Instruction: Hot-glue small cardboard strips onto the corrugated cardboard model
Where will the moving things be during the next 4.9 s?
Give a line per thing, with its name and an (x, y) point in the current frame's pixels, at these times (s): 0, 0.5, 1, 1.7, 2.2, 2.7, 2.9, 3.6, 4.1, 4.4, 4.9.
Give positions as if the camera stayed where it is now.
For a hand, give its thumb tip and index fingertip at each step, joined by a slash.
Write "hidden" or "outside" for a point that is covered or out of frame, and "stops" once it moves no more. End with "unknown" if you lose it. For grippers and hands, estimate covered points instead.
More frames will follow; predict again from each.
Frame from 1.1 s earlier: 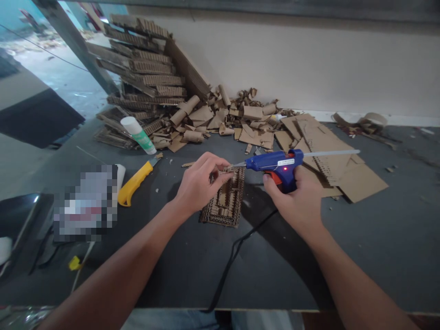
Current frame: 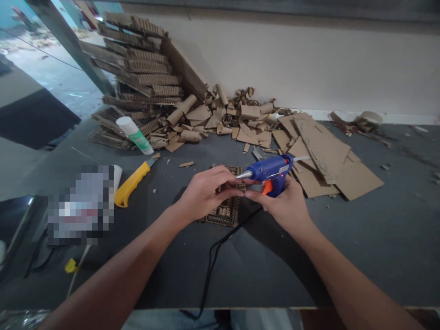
blue hot glue gun: (272, 171) (273, 170) (275, 167) (276, 166) (277, 166) (272, 170) (270, 172) (262, 179) (274, 163) (267, 167) (265, 170)
left hand: (242, 192)/(242, 185) (243, 196)/(241, 184) (217, 165)/(221, 171) (214, 161)/(216, 164) (173, 132)/(172, 139) (208, 159)/(211, 158) (212, 176)/(219, 177) (231, 200)/(231, 195) (216, 181)/(217, 176) stops
right hand: (243, 192)/(255, 182) (246, 190)/(254, 181) (248, 187)/(259, 185) (250, 186)/(260, 185) (251, 186)/(259, 185) (246, 189)/(254, 182) (244, 191)/(252, 184) (234, 200)/(248, 193) (259, 177)/(265, 180) (258, 183)/(266, 187) (258, 186)/(268, 191)

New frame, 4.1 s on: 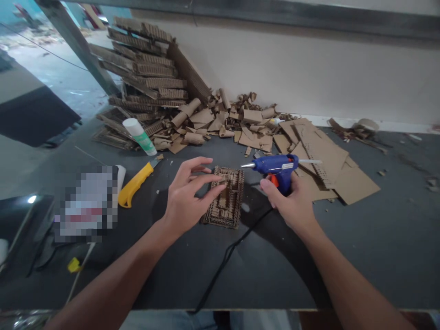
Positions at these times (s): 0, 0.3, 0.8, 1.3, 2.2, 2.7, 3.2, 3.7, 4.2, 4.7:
blue hot glue gun: (276, 167) (269, 171) stops
right hand: (262, 180)/(267, 183) (260, 186)/(267, 190) (260, 189)/(270, 194) (261, 189)/(272, 196) (262, 189)/(270, 194) (262, 189)/(272, 194) (263, 189)/(270, 194) (263, 188)/(271, 194) (263, 189)/(274, 195) (262, 189)/(276, 195)

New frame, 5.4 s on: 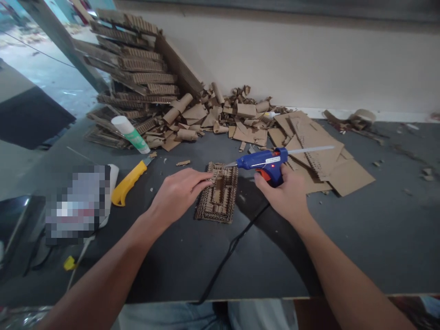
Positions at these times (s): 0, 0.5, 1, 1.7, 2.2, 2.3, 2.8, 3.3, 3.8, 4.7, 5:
blue hot glue gun: (267, 162) (277, 158) (289, 154) (292, 150) (292, 150) (292, 150) (266, 160) (261, 162) stops
left hand: (211, 183)/(215, 178) (214, 182)/(217, 183) (214, 180)/(211, 186) (214, 181)/(216, 184) (220, 182)/(217, 186) (221, 183)/(218, 184) (222, 183)/(222, 183) (227, 183)/(224, 185) (228, 185)/(225, 185) (224, 185)/(224, 184) (224, 185)/(223, 185)
right hand: (258, 176)/(269, 182) (265, 170)/(273, 176) (273, 166)/(282, 175) (277, 165)/(285, 172) (277, 163)/(283, 172) (277, 163)/(282, 170) (254, 171)/(258, 178) (249, 171)/(249, 174) (248, 171)/(250, 175) stops

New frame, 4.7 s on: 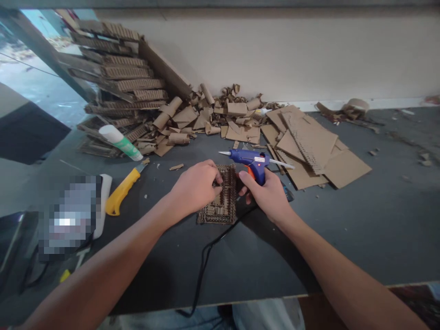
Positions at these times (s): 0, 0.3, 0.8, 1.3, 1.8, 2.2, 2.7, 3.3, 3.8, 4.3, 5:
left hand: (218, 187)/(219, 186) (218, 186)/(218, 186) (216, 181)/(214, 182) (218, 183)/(218, 182) (218, 182)/(219, 184) (220, 182)/(221, 184) (220, 182)/(218, 182) (218, 182)/(218, 182) (220, 183)/(218, 183) (221, 183)/(218, 183) (210, 163)/(212, 169)

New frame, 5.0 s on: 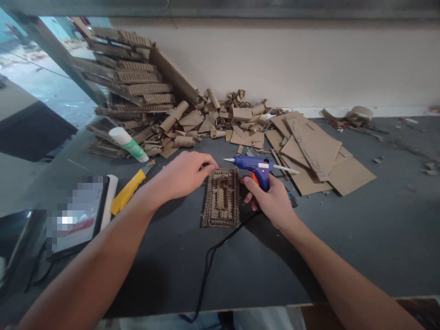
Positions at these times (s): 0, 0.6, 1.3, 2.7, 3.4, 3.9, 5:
left hand: (216, 166)/(217, 172) (198, 159)/(201, 159) (178, 139)/(180, 137) (226, 186)/(224, 186) stops

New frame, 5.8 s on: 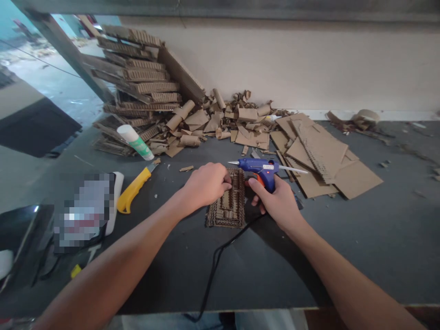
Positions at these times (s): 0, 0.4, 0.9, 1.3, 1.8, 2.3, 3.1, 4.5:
left hand: (230, 185)/(228, 187) (231, 186)/(229, 188) (227, 187)/(226, 189) (228, 187)/(227, 189) (227, 188)/(226, 192) (228, 187)/(226, 192) (227, 186)/(227, 186) (166, 130)/(172, 145)

